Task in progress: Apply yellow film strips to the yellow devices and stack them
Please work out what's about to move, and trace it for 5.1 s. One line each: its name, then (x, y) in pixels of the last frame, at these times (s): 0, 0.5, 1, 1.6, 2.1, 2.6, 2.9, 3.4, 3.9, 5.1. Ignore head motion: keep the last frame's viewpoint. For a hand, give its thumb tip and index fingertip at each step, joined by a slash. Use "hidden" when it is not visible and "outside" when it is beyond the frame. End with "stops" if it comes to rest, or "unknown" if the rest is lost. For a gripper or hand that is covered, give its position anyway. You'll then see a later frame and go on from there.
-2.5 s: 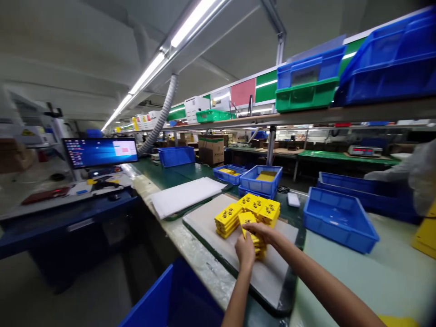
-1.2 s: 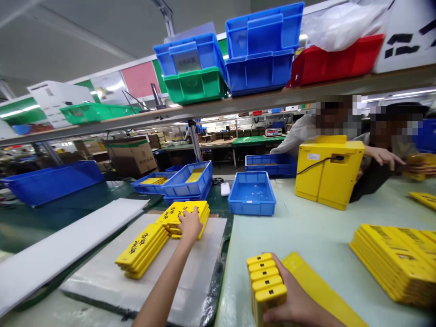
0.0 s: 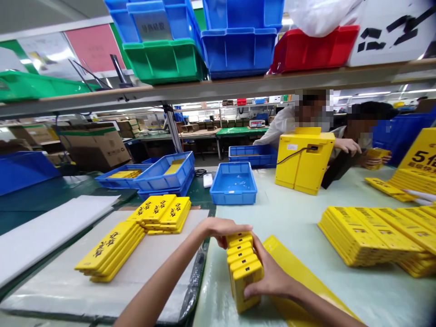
stack of yellow devices: (245, 272) (244, 266) (252, 253) (252, 255) stops
yellow film strip: hidden hidden hidden hidden (273, 235) (258, 220) (244, 229) (243, 230) (265, 217) (248, 236)
left hand: (253, 229)/(241, 246) (256, 294)/(224, 236) (260, 270)/(233, 228) (261, 274)/(233, 230) (261, 276)/(234, 230) (262, 280)/(234, 230) (266, 284)/(234, 231) (267, 285)/(236, 231) (267, 287)/(237, 231) (266, 282)/(236, 229)
right hand: (245, 301)/(242, 229) (251, 317)/(243, 236) (291, 243)/(286, 238) (310, 241)/(308, 239) (322, 242)/(317, 239) (261, 215)/(268, 219) (248, 220)/(252, 224) (246, 222)/(249, 226) (264, 214)/(265, 214) (251, 225)/(251, 210)

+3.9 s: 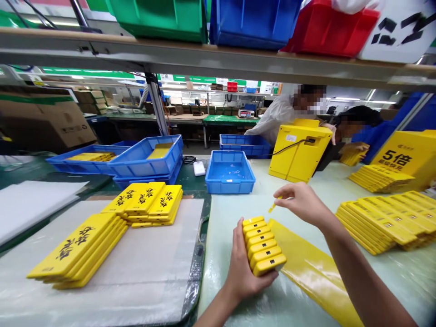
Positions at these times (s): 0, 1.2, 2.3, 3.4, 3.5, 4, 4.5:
yellow film strip: (274, 205) (253, 225) hidden hidden hidden hidden hidden
yellow film strip: hidden hidden (269, 222) (251, 226) (252, 226) hidden hidden
left hand: (274, 273)/(241, 221) (273, 269)/(241, 219) (270, 263)/(241, 217) (277, 273)/(243, 220) (277, 273)/(243, 220) (272, 266)/(241, 217) (268, 261)/(239, 215)
right hand: (273, 202)/(273, 203) (256, 214)/(254, 199) (277, 225)/(272, 222) (256, 229)/(260, 222) (256, 229)/(260, 222) (267, 212)/(270, 216) (279, 241)/(273, 241)

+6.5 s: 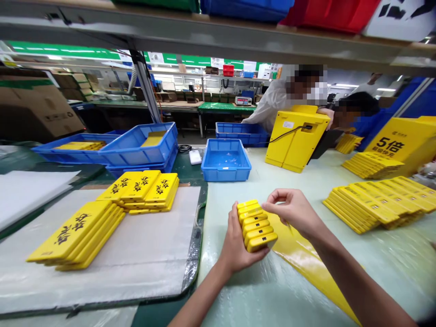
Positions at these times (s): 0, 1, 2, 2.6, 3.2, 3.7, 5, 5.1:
yellow film strip: (255, 213) (278, 208) (255, 225) hidden hidden hidden hidden hidden
yellow film strip: hidden hidden hidden hidden hidden (264, 210) (258, 231) (259, 232)
right hand: (262, 207)/(268, 210) (266, 204)/(272, 203) (258, 220)/(258, 221) (275, 199)/(269, 193) (266, 218)/(260, 220) (262, 223)/(262, 221) (268, 229)/(273, 232) (273, 225)/(281, 232)

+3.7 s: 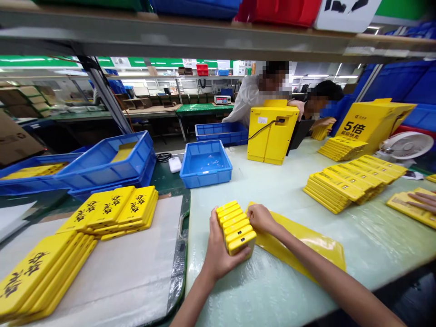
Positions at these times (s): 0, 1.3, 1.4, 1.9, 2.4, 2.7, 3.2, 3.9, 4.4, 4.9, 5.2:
yellow film strip: (249, 210) (237, 236) (238, 236) (241, 243) (239, 245) hidden hidden hidden hidden hidden hidden
right hand: (248, 223)/(248, 221) (247, 232)/(251, 234) (252, 227)/(259, 233) (250, 238)/(250, 233) (251, 239)/(248, 237) (243, 223)/(248, 224) (245, 211)/(248, 215) (237, 226)/(238, 232) (242, 209)/(242, 213) (240, 196)/(240, 200) (240, 202)/(240, 208)

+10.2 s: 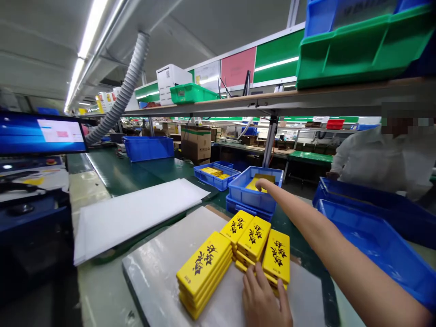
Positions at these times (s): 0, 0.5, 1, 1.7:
sheet of yellow film strips: hidden hidden (251, 184) outside
left hand: (267, 280)/(259, 263) (269, 284)/(261, 266) (269, 283)/(260, 266) (294, 292)/(294, 288)

